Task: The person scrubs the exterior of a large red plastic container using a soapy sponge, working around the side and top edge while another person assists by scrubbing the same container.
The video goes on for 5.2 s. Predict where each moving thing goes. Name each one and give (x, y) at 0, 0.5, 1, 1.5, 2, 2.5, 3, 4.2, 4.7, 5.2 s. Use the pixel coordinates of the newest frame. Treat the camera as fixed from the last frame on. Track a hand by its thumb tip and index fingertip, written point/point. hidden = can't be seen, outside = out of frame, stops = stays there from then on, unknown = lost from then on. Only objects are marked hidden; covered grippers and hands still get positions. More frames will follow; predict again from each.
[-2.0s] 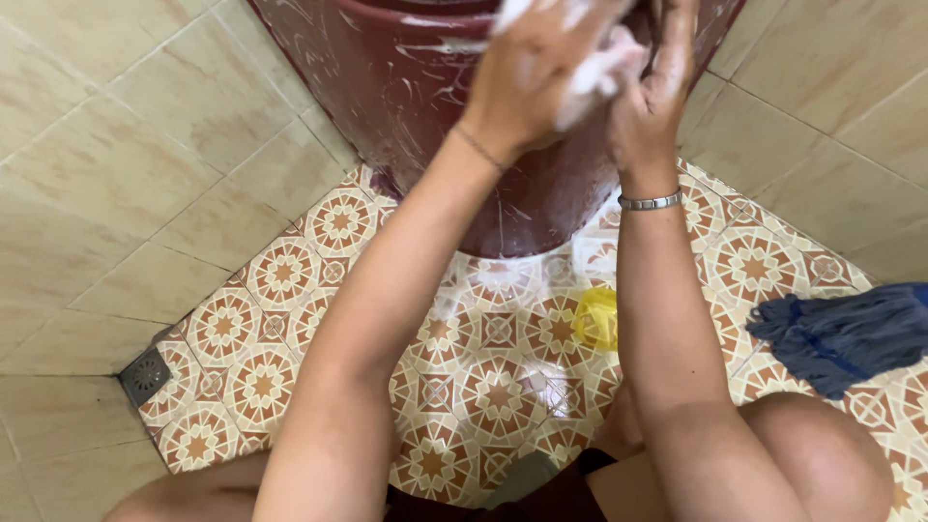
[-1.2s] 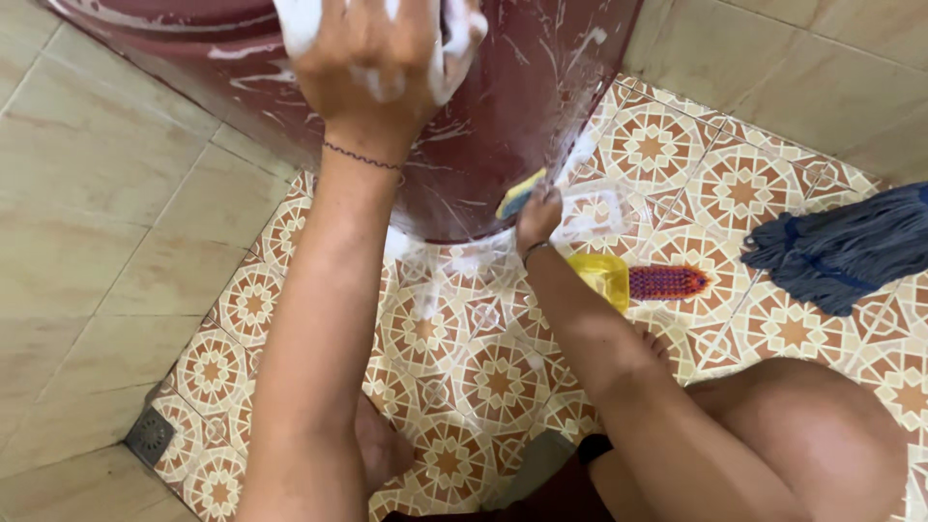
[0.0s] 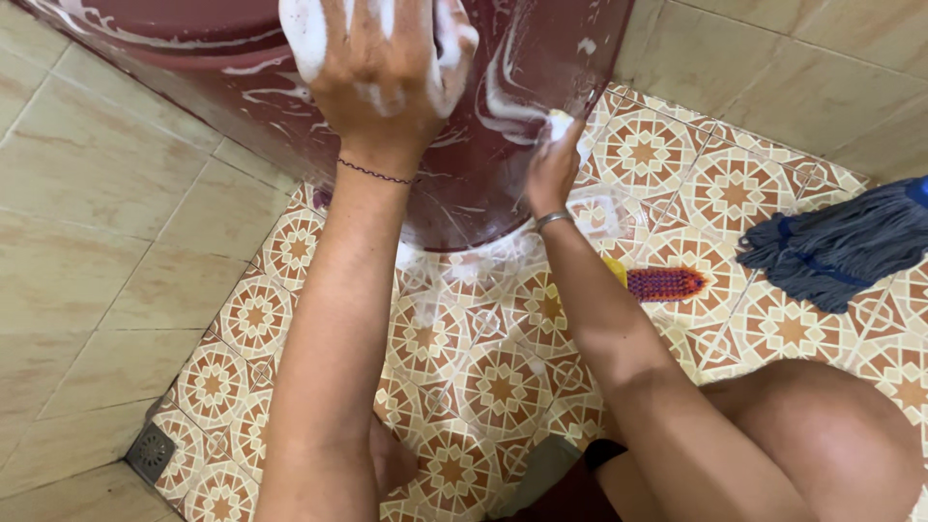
yellow and green sponge: (557, 128) (556, 33) (551, 51) (515, 99) (556, 46) (531, 131) (537, 176) (489, 220) (508, 160) (413, 158)
left hand: (439, 12)/outside (451, 16)/outside (443, 19)/outside (424, 18)/outside (425, 26)/outside stops
right hand: (549, 128)/(570, 117) (539, 59)/(579, 10) (507, 55)/(578, 16) (533, 68)/(540, 44) (533, 41)/(566, 15) (521, 150)/(545, 123) (532, 179)/(549, 165) (489, 221)/(485, 214) (500, 169)/(533, 141) (439, 145)/(430, 130)

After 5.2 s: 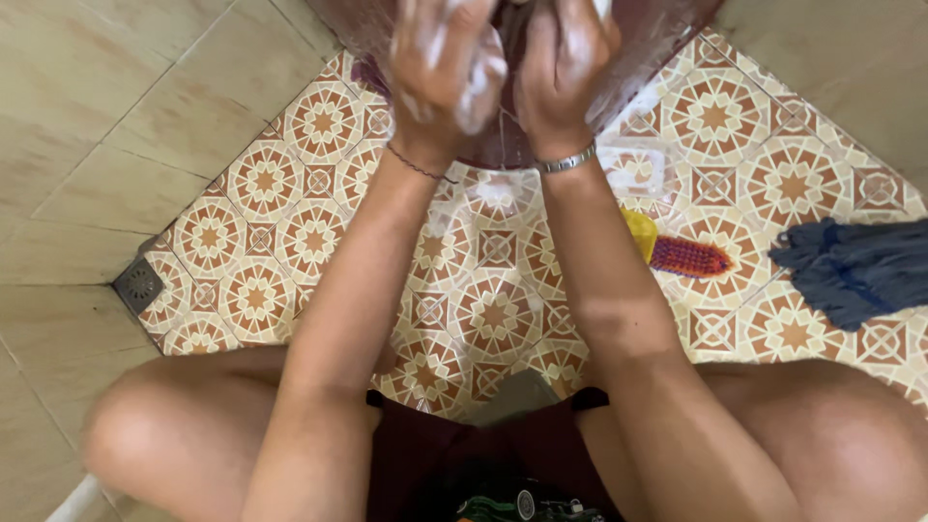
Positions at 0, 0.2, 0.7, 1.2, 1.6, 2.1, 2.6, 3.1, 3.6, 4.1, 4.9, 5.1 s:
yellow and green sponge: (518, 12) (491, 42) (490, 162) (487, 197) (457, 153) outside outside outside outside outside outside outside
left hand: (493, 47)/outside (483, 79)/(477, 18) (480, 184)/(479, 160) (497, 212)/(494, 189) (480, 174)/(462, 146) outside outside outside outside outside outside outside
right hand: (546, 7)/outside (512, 76)/(496, 27) (509, 200)/(486, 171) (507, 215)/(496, 187) (495, 185)/(470, 151) (551, 78)/(551, 15) (562, 96)/(560, 53) (586, 90)/(598, 55) (591, 86)/(608, 53) (586, 91)/(591, 63) (613, 101)/(622, 79) (596, 109)/(599, 87)

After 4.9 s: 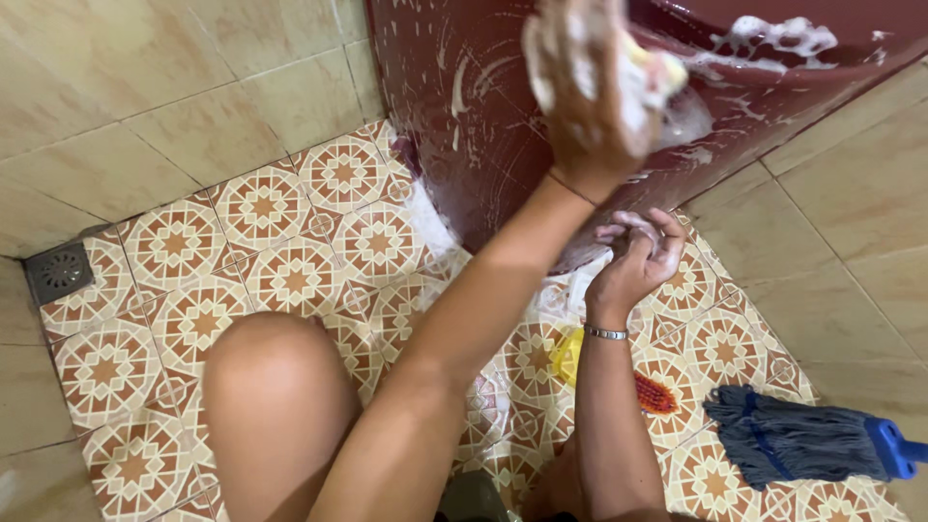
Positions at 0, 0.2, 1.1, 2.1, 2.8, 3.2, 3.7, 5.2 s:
yellow and green sponge: (631, 70) (480, 25) (436, 211) (425, 195) (493, 283) (508, 290) (597, 215) (630, 216)
left hand: (636, 55)/outside (490, 21)/outside (437, 209)/(432, 203) (424, 193)/(416, 176) (488, 273)/(494, 272) (460, 282)/(462, 276) (461, 276)/(463, 269) (450, 270)/(453, 263)
right hand: (644, 227)/(657, 213) (630, 228)/(638, 213) (537, 230)/(530, 227) (505, 242)/(495, 239) (508, 298)/(501, 297) (527, 298)/(535, 296) (582, 213)/(602, 215) (604, 231)/(633, 216)

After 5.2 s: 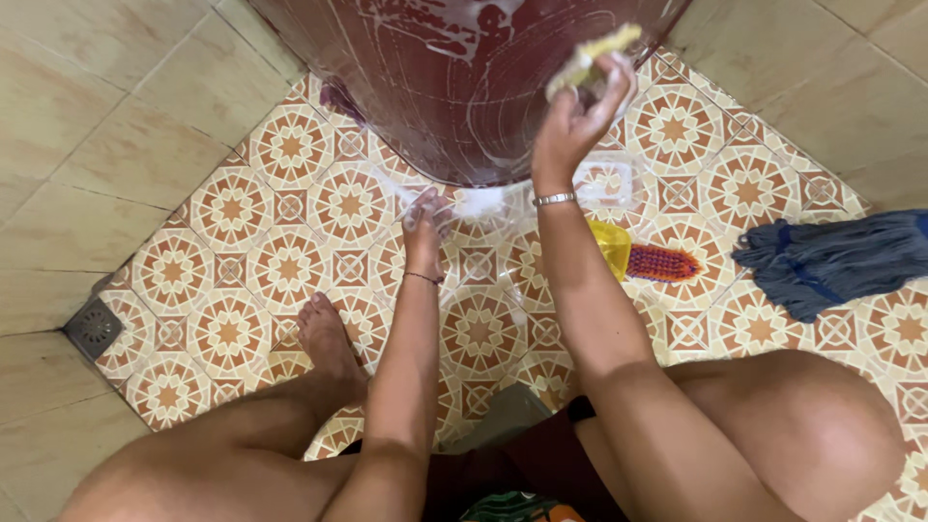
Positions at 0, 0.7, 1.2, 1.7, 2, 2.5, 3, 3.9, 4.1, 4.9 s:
yellow and green sponge: (592, 61) (525, 169) (580, 12) outside outside (604, 15) outside (606, 21) (596, 52) (614, 44)
left hand: (432, 201)/(434, 192) (428, 206)/(431, 197) (425, 156)/(423, 132) outside outside outside outside outside outside outside
right hand: (568, 94)/(594, 60) (520, 172)/(533, 158) (556, 46)/(623, 15) outside outside (585, 35)/(622, 2) outside (579, 40)/(635, 7) (576, 65)/(610, 41) (596, 53)/(634, 31)

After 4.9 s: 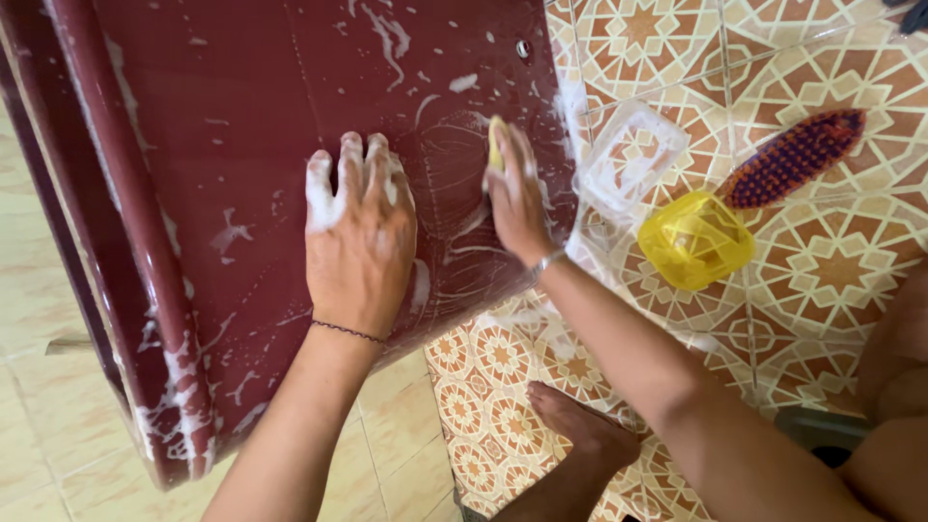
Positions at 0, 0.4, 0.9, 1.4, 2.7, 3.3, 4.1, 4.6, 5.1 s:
yellow and green sponge: (497, 146) (435, 155) (461, 114) (454, 178) (305, 155) (443, 145) (482, 171) (452, 165) (198, 318)
left hand: (389, 206)/(381, 146) (379, 226)/(374, 204) (361, 295)/(361, 231) (323, 295)/(321, 260) (310, 301)/(313, 281) (309, 300)/(311, 280) (310, 300)/(309, 280) (276, 288)/(272, 286) (227, 400)/(192, 406)
right hand: (494, 168)/(498, 122) (429, 170)/(435, 145) (465, 129)/(461, 79) (455, 194)/(452, 150) (296, 151)/(310, 125) (440, 137)/(449, 121) (483, 190)/(475, 162) (456, 189)/(453, 159) (216, 315)/(171, 299)

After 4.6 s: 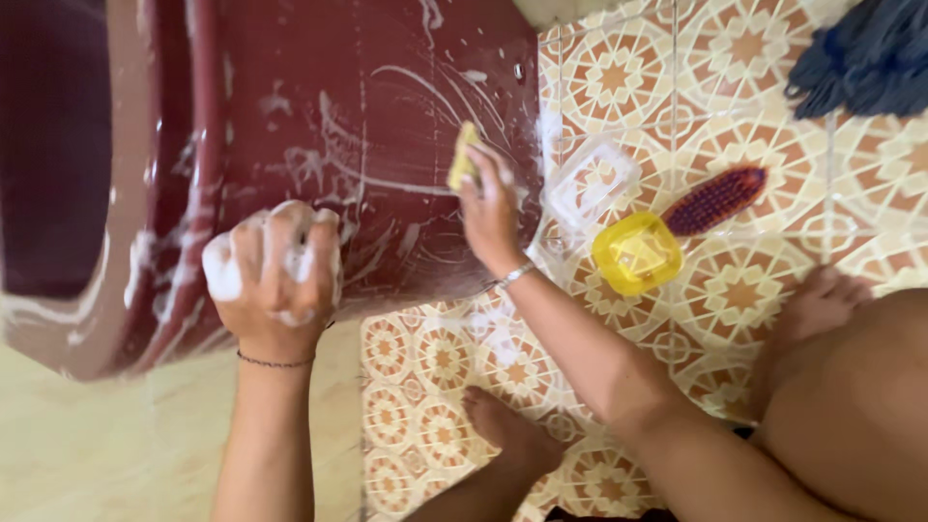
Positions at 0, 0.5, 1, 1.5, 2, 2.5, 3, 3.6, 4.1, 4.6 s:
yellow and green sponge: (465, 158) (237, 230) (197, 314) (158, 399) (161, 365) (155, 344) (150, 329) (116, 367) (136, 366) (154, 365)
left hand: (319, 217)/(321, 212) (238, 324)/(211, 317) (235, 340)/(161, 345) (167, 382)/(159, 376) (200, 356)/(117, 365) unknown
right hand: (465, 180)/(467, 152) (255, 231)/(221, 203) unknown

